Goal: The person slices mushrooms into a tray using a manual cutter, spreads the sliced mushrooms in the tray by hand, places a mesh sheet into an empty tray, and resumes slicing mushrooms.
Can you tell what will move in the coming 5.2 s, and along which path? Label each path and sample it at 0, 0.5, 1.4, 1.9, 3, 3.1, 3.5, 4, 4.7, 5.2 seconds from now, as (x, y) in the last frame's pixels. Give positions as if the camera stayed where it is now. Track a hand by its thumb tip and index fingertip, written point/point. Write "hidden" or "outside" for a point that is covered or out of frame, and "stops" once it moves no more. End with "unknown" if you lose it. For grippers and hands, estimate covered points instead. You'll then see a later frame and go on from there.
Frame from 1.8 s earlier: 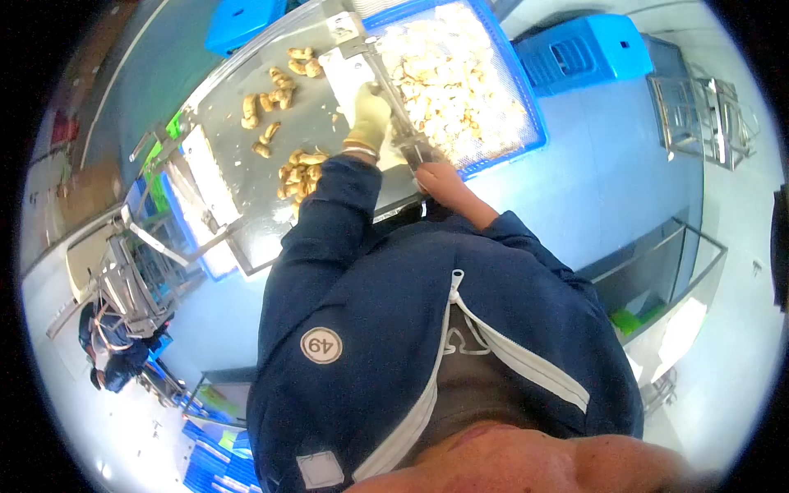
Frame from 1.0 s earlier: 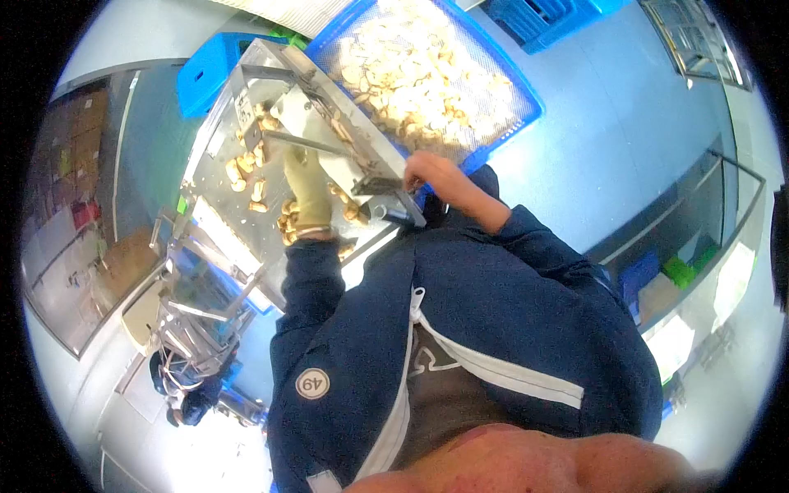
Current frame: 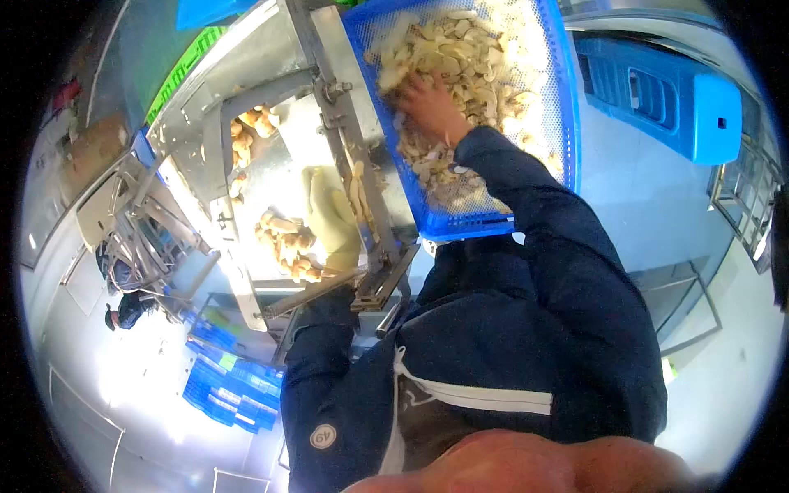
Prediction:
pile of mushroom slices: (454, 101) (453, 99) (458, 95) (461, 93) (463, 112) stops
left hand: (331, 191)/(317, 174) (331, 188)/(318, 172) (331, 187)/(320, 174) (335, 190)/(321, 173) (335, 186)/(324, 171) (334, 185)/(322, 170) (325, 180)/(326, 169) (325, 178)/(332, 187) (330, 182)/(321, 168) (331, 187)/(321, 175)
right hand: (413, 113)/(397, 98) (427, 80)/(412, 58) (455, 133)/(439, 107) (417, 151)/(405, 130) (455, 206)/(443, 198) (456, 199)/(444, 190) (496, 203)/(489, 192) (478, 171)/(469, 150) (507, 115)/(511, 89) (449, 98)/(442, 74)

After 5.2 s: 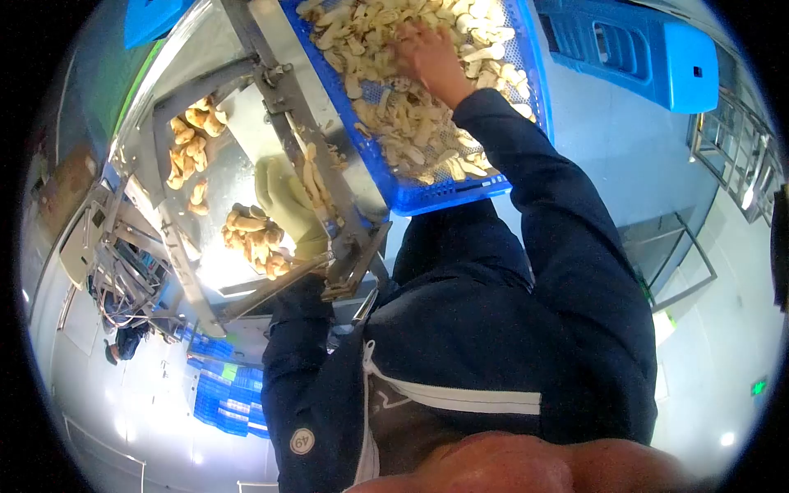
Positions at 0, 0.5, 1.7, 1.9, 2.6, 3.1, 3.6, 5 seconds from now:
pile of mushroom slices: (417, 76) (416, 70) (420, 84) (421, 87) (420, 93) (427, 103) (411, 126) (411, 126)
left hand: (288, 175)/(276, 165) (282, 166)/(286, 168) (280, 166)/(292, 178) (285, 170)/(291, 176) (291, 179)/(276, 165) (296, 179)/(276, 171) (259, 295)/(239, 292) (367, 377)/(367, 375)
right hand: (402, 67)/(392, 43) (363, 27)/(351, 8) (487, 111)/(491, 85) (445, 161)/(435, 139) (497, 124)/(496, 105) (488, 138)/(499, 126) (439, 166)/(437, 158) (298, 284)/(298, 281)

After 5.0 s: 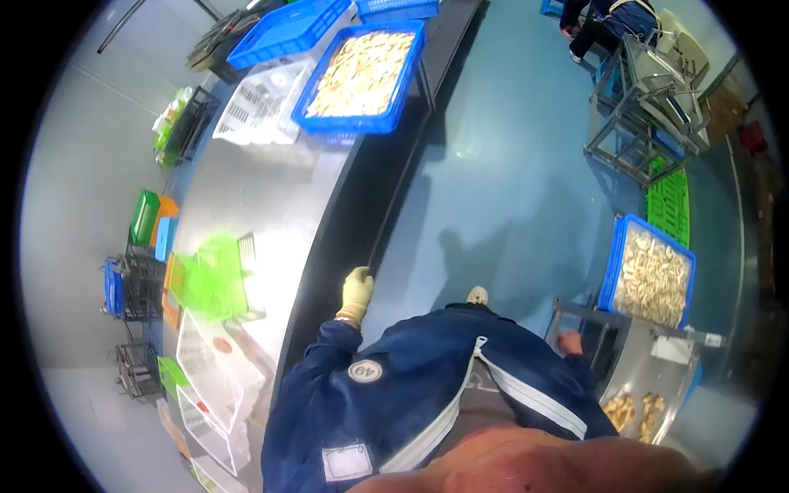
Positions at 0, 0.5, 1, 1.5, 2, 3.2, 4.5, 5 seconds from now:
translucent white mesh sheet: hidden outside outside outside outside (488, 50) outside outside
left hand: (369, 276)/(367, 268) (379, 118)/(381, 109) (391, 39)/(392, 34) (388, 32)/(384, 32) (390, 29)/(386, 30) (457, 62)/(471, 58) (572, 406)/(588, 407) (604, 424)/(616, 414)
right hand: (555, 341)/(555, 340) (487, 117)/(489, 121) outside outside outside (496, 79)/(506, 75) outside outside

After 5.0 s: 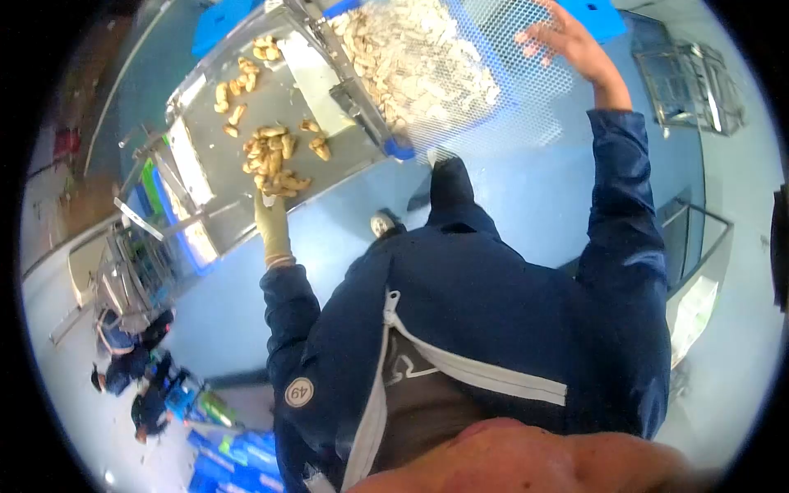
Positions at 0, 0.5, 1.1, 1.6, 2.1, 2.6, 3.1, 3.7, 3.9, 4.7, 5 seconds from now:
translucent white mesh sheet: (475, 68) (418, 70) (421, 60) (412, 51) stops
tan mushroom: hidden hidden hidden hidden (264, 124) (272, 120) (314, 79) (323, 77) (325, 79) (334, 80) (332, 80)
left hand: (278, 197)/(261, 188) (290, 185)/(271, 184) (287, 181)/(268, 179) (293, 112)/(277, 101) (265, 153)/(241, 145) (270, 125)/(265, 117) (320, 75)/(317, 76) (334, 77)/(330, 62) (336, 80)/(333, 67) (338, 83)/(336, 69) (338, 82)/(338, 75)
right hand: (538, 31)/(527, 1) (465, 50)/(466, 44) (472, 49)/(474, 48) (359, 97)/(361, 90) (335, 46)/(338, 56) (330, 57)/(332, 57) (361, 94)/(361, 89) (342, 99)/(353, 121) (351, 118)/(360, 130) (348, 107)/(356, 126) (360, 124)/(365, 134)

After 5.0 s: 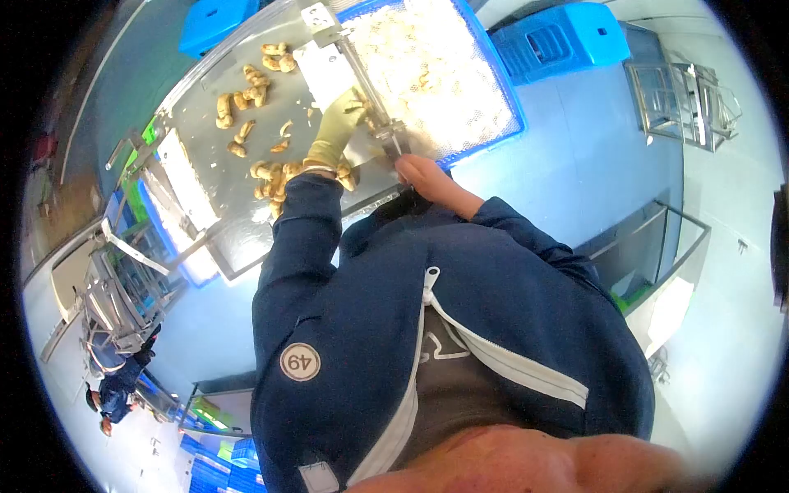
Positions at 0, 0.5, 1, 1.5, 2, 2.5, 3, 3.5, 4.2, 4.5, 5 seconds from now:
tan mushroom: (261, 170) (261, 170) (261, 170) (261, 170) (263, 170) (352, 105) (356, 104) (360, 103) stops
left hand: (366, 108)/(364, 99) (362, 108)/(359, 91) (363, 106)/(353, 89) (372, 97)/(373, 90) (261, 171)/(261, 163) (355, 103)/(350, 103) (360, 105)/(354, 98) (362, 102)/(361, 98) (363, 102)/(358, 91) (365, 101)/(361, 91) (362, 102)/(357, 96)

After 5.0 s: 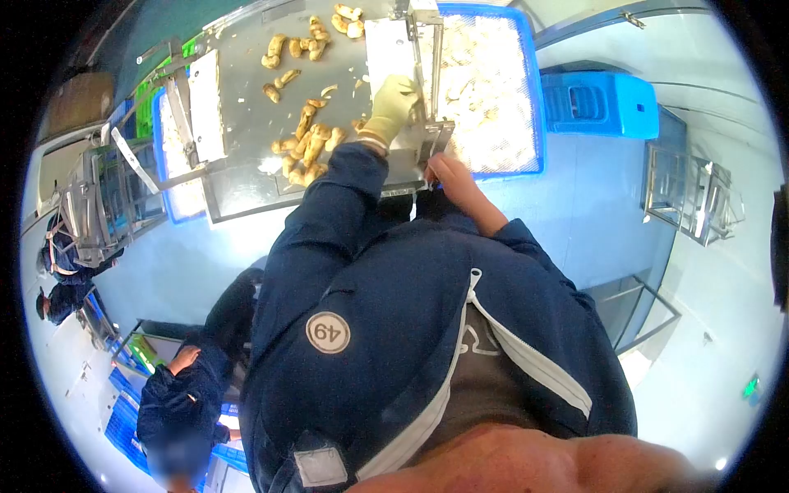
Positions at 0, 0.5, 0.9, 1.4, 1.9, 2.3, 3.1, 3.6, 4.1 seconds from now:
tan mushroom: (307, 116) (308, 114) (309, 113) (412, 91) (410, 89) (415, 86) (415, 90) hidden hidden
left hand: (413, 93)/(409, 85) (345, 88)/(335, 78) (318, 89)/(318, 85) (417, 91)/(409, 88) (413, 94)/(409, 85) (412, 94)/(413, 86) (413, 89)/(412, 89) (374, 102)/(370, 86) (316, 115)/(311, 115)

